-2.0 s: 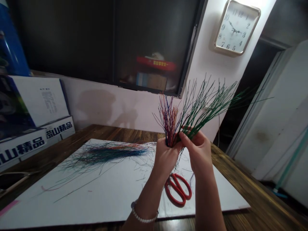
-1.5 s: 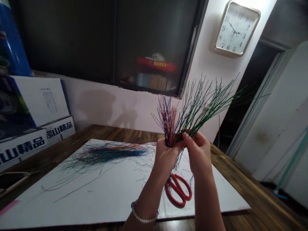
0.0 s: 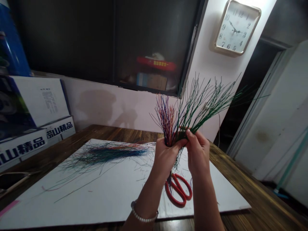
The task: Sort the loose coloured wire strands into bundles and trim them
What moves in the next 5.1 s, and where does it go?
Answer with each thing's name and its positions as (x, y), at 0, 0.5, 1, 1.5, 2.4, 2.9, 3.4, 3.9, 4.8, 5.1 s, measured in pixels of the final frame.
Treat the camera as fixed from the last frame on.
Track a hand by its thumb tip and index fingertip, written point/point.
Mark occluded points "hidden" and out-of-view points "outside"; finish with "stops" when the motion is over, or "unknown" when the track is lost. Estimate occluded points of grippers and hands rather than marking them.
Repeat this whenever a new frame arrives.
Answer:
purple, red and orange wire bundle: (168, 138) (168, 138) (167, 139) (167, 141) (167, 140) (169, 140) (167, 140) (165, 140) (155, 140) (157, 140)
left hand: (187, 141)/(186, 134) (187, 141)/(186, 133) (186, 138)/(186, 132) (188, 138)/(186, 136) (186, 138)/(185, 137) (186, 139)/(185, 140) (185, 138)/(183, 138) (182, 136)/(179, 136) (169, 131)/(170, 135) (171, 135)/(171, 140)
right hand: (188, 131)/(184, 131) (190, 131)/(183, 129) (192, 129)/(188, 123) (191, 130)/(189, 128) (194, 129)/(192, 130) (190, 130)/(189, 131) (188, 130)/(187, 131) (184, 132)/(186, 131) (190, 132)/(193, 129) (184, 135)/(186, 132)

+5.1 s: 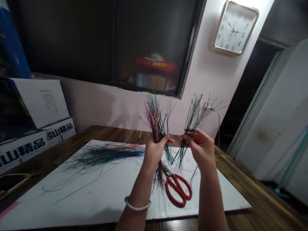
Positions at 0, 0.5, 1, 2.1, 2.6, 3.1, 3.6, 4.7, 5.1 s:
purple, red and orange wire bundle: (156, 140) (159, 140) (159, 140) (164, 142) (167, 146) (172, 147) (182, 144) (183, 146) (184, 143)
green wire bundle: (188, 132) (184, 133) (183, 134) (190, 135) (180, 137) (177, 134) (185, 140) (186, 142) (186, 139)
left hand: (170, 135)/(171, 140) (173, 139)/(173, 142) (173, 137)/(173, 139) (184, 140)/(175, 148) (180, 142)/(180, 150) (178, 152)/(177, 143) (171, 144)/(170, 139) (172, 143)/(174, 143) (173, 142)/(173, 141)
right hand: (183, 135)/(185, 132) (181, 137)/(182, 133) (180, 135)/(183, 134) (177, 134)/(178, 136) (171, 135)/(173, 140) (170, 136)/(172, 141) (179, 137)/(178, 141) (178, 144)/(178, 142) (178, 140)/(179, 139)

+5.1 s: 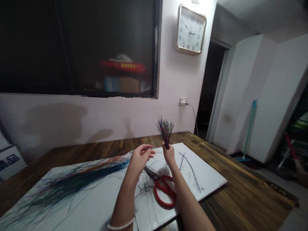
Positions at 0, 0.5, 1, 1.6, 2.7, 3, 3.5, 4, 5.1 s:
purple, red and orange wire bundle: (167, 144) (161, 138) (144, 145) (138, 149) (127, 153) (127, 154) (129, 156) stops
green wire bundle: (168, 140) (163, 133) (146, 140) (143, 143) (154, 139) (158, 138) (145, 145) (147, 144) (147, 147)
left hand: (152, 149)/(153, 147) (161, 146)/(153, 140) (153, 144)/(152, 145) (140, 141)/(143, 144) (131, 143)/(134, 145) (134, 142)/(132, 147) (142, 142)/(139, 143) (139, 142)/(139, 143) (143, 144)/(141, 143)
right hand: (161, 143)/(162, 142) (157, 137)/(157, 143) (142, 153)/(144, 151) (142, 145)/(138, 147) (150, 139)/(152, 143) (154, 137)/(154, 139) (140, 149)/(142, 149) (143, 145)/(145, 145) (144, 145)/(145, 148)

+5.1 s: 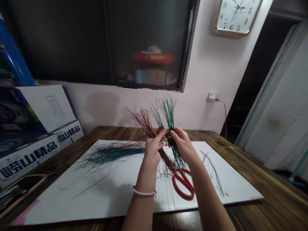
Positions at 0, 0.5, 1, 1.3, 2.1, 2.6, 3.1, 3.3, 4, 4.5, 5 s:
green wire bundle: (171, 133) (171, 133) (172, 133) (173, 133) (169, 134) (169, 135) (168, 135) (168, 135) (166, 136) stops
left hand: (169, 130)/(166, 129) (171, 130)/(168, 132) (170, 129)/(167, 130) (169, 130)/(166, 129) (169, 129)/(165, 131) (165, 129)/(163, 134) (168, 129)/(165, 132) (168, 130)/(163, 136) stops

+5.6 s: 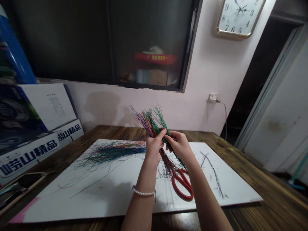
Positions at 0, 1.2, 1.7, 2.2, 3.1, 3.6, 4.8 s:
purple, red and orange wire bundle: (155, 139) (155, 139) (155, 140) (155, 140) (155, 140) (154, 140) (160, 144)
green wire bundle: (165, 137) (167, 139) (166, 141) (166, 140) (167, 139) (169, 140) (228, 158)
right hand: (165, 136)/(165, 141) (168, 132)/(165, 138) (171, 133)/(168, 139) (171, 132)/(170, 135) (168, 137)/(167, 138) (166, 148)/(170, 147) (222, 154)/(222, 153)

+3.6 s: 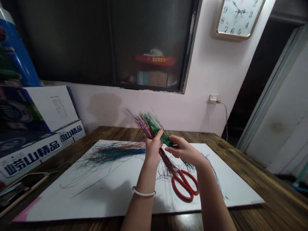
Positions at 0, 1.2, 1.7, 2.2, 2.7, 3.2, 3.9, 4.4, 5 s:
purple, red and orange wire bundle: (154, 141) (160, 145) (161, 146) (161, 142) (168, 144) (171, 144) (180, 146) (175, 149) (168, 139)
green wire bundle: (167, 141) (228, 159) (230, 163) (229, 174) stops
left hand: (165, 129)/(159, 133) (165, 131)/(166, 132) (163, 129)/(168, 130) (161, 127)/(168, 128) (163, 123)/(176, 128) (172, 125)/(183, 128) (180, 131)/(191, 134) (181, 137)/(184, 144) (171, 126)/(175, 129)
right hand: (166, 149)/(170, 148) (222, 155)/(223, 154) (222, 158)/(222, 157) (223, 153)/(221, 150) (186, 147)/(183, 152) (170, 154)/(172, 152) (177, 150)/(180, 149) (173, 152)/(175, 154) (171, 144)/(172, 142)

